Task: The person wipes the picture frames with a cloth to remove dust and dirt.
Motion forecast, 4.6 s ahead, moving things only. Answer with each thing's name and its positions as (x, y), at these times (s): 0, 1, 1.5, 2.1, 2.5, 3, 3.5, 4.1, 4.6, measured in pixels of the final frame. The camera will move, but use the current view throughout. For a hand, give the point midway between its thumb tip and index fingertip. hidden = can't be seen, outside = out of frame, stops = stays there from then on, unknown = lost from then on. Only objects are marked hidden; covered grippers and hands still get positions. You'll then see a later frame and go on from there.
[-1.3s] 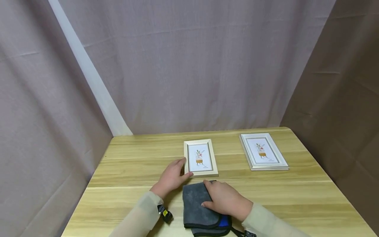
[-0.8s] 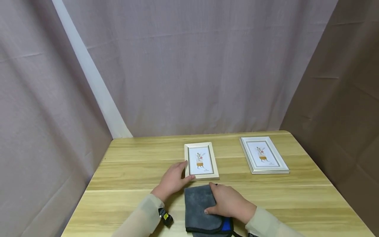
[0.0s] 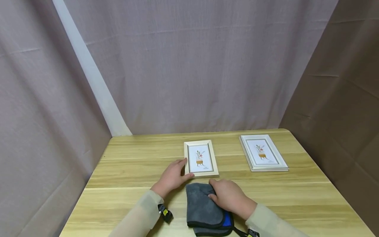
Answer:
gray and blue cleaning cloth: (208, 209) (227, 180) (227, 180) (226, 179) (226, 179) (225, 177) (222, 168) (219, 156) (218, 152)
right hand: (216, 192) (233, 165) (229, 162) (218, 172) (219, 173) (219, 169) (217, 161) (216, 150) (214, 146)

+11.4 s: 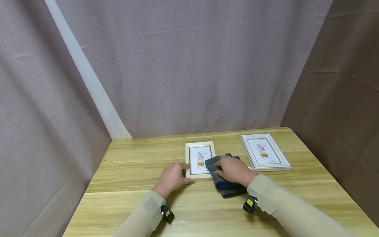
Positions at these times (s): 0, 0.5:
right hand: (220, 168) (219, 161)

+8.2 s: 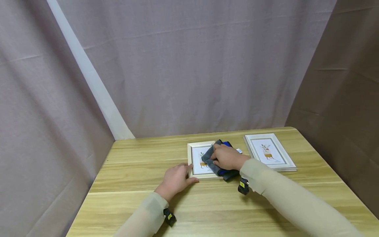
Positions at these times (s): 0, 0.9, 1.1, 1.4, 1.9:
gray and blue cleaning cloth: (221, 160) (221, 166) (220, 165) (218, 162) (213, 154)
right hand: (217, 161) (218, 168) (217, 166) (215, 162) (211, 154)

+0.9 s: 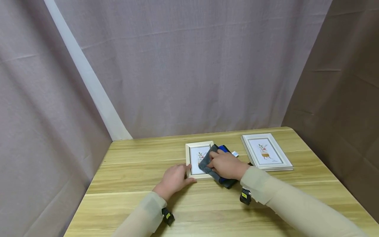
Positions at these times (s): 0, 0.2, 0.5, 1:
gray and blue cleaning cloth: (219, 166) (218, 165) (216, 162) (211, 154)
right hand: (216, 168) (215, 166) (213, 162) (209, 154)

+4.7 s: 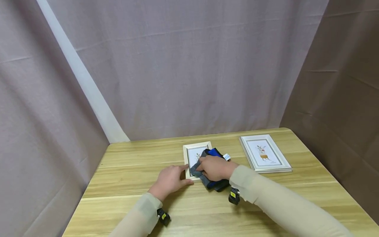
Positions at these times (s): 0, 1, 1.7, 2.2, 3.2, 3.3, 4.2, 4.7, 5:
gray and blue cleaning cloth: (211, 170) (207, 165) (203, 157) (204, 159) (210, 170) (211, 171) (207, 173) (219, 170) (227, 168)
right hand: (206, 172) (201, 164) (197, 154) (198, 158) (205, 172) (206, 173) (201, 178) (214, 175) (222, 174)

